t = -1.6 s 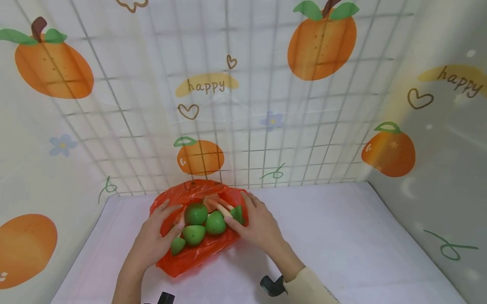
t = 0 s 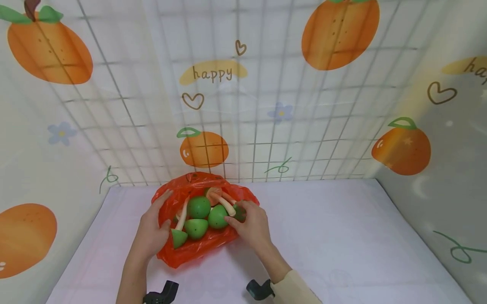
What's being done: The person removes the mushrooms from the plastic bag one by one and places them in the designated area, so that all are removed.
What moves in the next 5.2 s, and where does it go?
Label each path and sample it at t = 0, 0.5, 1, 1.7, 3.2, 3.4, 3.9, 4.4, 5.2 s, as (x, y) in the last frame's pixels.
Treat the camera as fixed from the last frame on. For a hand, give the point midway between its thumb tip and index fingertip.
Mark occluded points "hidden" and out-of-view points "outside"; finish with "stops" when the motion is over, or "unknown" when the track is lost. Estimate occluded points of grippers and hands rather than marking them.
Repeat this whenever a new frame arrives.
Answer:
green-capped toy mushroom: (220, 198) (220, 198) (219, 198) (223, 193) (224, 194) (224, 194) (225, 195) (224, 195) (257, 179)
right hand: (246, 209) (245, 209) (245, 205) (250, 198) (256, 193) (257, 193) (259, 193) (263, 191) (301, 178)

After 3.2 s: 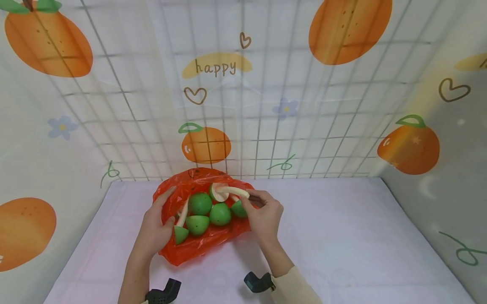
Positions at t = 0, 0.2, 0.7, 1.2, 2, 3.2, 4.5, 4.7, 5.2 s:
green-capped toy mushroom: (226, 192) (226, 192) (227, 193) (227, 192) (260, 177) (283, 186) (288, 195) (290, 196) (293, 196)
right hand: (259, 191) (259, 191) (261, 191) (265, 189) (305, 176) (323, 186) (328, 196) (329, 200) (331, 205)

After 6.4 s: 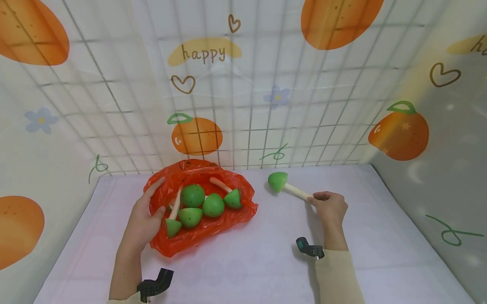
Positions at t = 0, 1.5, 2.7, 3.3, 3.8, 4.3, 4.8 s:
right hand: (324, 195) (307, 179) (254, 186) (246, 193) (250, 192) (254, 193) (254, 194)

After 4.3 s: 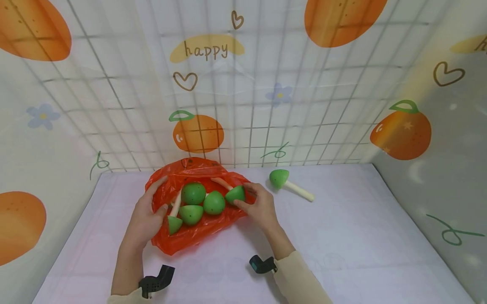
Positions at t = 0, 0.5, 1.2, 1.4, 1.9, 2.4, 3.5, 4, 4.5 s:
green-capped toy mushroom: (231, 192) (232, 192) (232, 193) (232, 193) (232, 190) (231, 187) (241, 178) (266, 170) (287, 168)
right hand: (255, 191) (255, 193) (255, 193) (254, 193) (255, 190) (256, 187) (269, 179) (294, 171) (313, 171)

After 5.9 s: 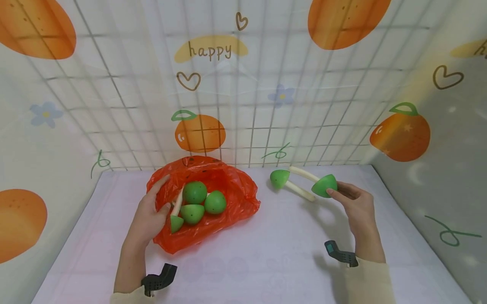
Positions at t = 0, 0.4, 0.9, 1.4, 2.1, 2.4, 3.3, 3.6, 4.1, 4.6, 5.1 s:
green-capped toy mushroom: (318, 182) (318, 186) (316, 191) (318, 193) stops
right hand: (342, 184) (343, 187) (340, 192) (342, 194) (340, 194) (341, 194) (346, 187) (343, 183) (324, 180) (304, 181) (275, 183)

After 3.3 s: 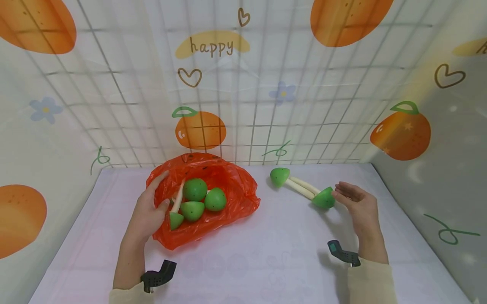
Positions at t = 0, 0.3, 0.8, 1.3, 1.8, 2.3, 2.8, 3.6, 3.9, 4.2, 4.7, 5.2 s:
right hand: (346, 186) (343, 182) (324, 179) (304, 179) (275, 181) (249, 184) (229, 185) (217, 183) (215, 183) (214, 184) (214, 184) (218, 183)

